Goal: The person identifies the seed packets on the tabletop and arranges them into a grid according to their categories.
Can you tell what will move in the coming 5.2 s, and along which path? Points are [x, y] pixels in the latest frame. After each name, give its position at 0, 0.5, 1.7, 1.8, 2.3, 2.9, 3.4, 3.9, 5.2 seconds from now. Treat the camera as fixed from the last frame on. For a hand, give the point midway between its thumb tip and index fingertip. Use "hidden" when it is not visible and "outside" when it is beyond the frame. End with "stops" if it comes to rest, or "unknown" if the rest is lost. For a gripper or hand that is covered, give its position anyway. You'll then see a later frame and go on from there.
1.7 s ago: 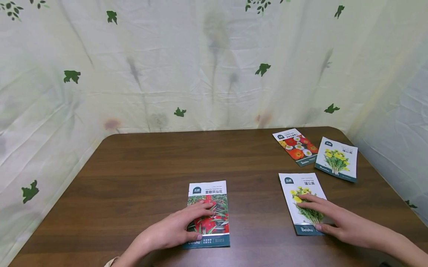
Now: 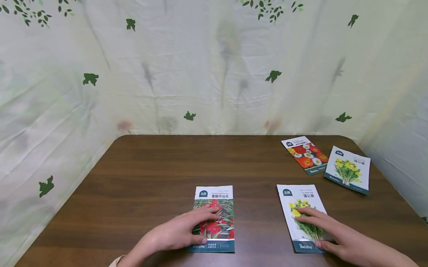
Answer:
yellow dandelion seed packet: [304, 217] [301, 217] [296, 218] [295, 218] [290, 219] [284, 220] [278, 219] [271, 218] [265, 217]
right hand: [299, 231] [297, 232] [289, 232] [289, 232] [284, 234] [276, 235] [270, 234] [263, 233] [255, 230]

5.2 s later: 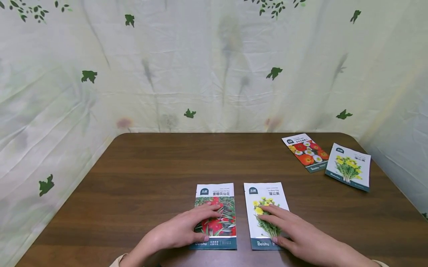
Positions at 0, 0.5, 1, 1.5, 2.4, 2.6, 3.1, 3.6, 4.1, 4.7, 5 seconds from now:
orange and white poppy seed packet: [306, 152] [306, 152] [306, 152] [306, 152] [306, 152] [305, 152] [304, 152] [300, 152] [294, 152] [285, 153] [283, 153]
right hand: [256, 228] [268, 201] [280, 179] [291, 164] [298, 152] [298, 151] [296, 153] [292, 153] [285, 154] [276, 154] [274, 154]

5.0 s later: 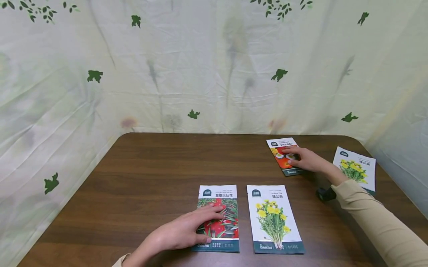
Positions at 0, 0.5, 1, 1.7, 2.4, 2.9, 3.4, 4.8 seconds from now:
orange and white poppy seed packet: [287, 156] [285, 156] [283, 155] [280, 155] [277, 155] [272, 155] [268, 156] [260, 156]
right hand: [278, 157] [276, 157] [274, 156] [272, 156] [269, 156] [264, 156] [260, 156] [251, 157]

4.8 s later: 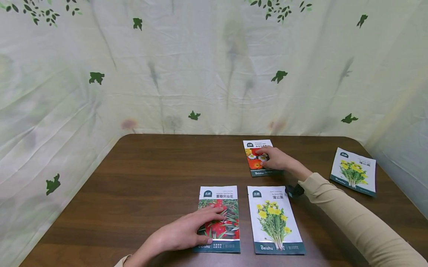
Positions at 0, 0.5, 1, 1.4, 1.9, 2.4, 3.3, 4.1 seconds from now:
orange and white poppy seed packet: [260, 157] [256, 158] [255, 158] [253, 157] [249, 157] [247, 157] [241, 157] [234, 158]
right hand: [251, 158] [248, 159] [246, 159] [244, 159] [240, 158] [238, 159] [232, 159] [226, 159]

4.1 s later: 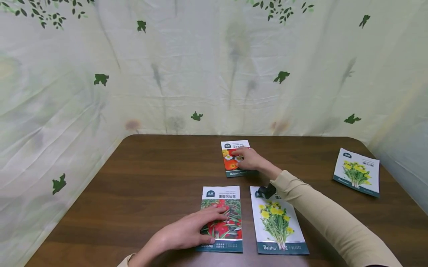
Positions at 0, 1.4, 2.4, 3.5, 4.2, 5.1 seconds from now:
orange and white poppy seed packet: [237, 158] [228, 157] [222, 157] stops
right hand: [228, 159] [218, 158] [211, 158] [210, 154] [219, 153] [245, 154]

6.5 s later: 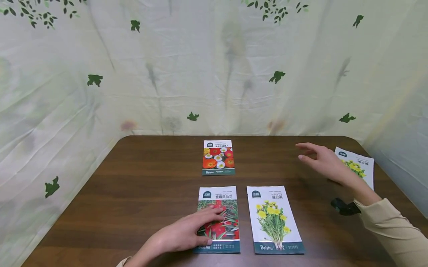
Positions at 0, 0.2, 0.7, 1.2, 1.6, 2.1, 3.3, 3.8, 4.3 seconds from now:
yellow dandelion seed packet: [352, 169] [352, 169] [352, 169] [352, 169] [352, 169] [352, 170] [348, 168] [347, 168] [344, 166]
right hand: [290, 151] [297, 150] [316, 150] [329, 154] [335, 159] [333, 165] [330, 165] [329, 165] [326, 164]

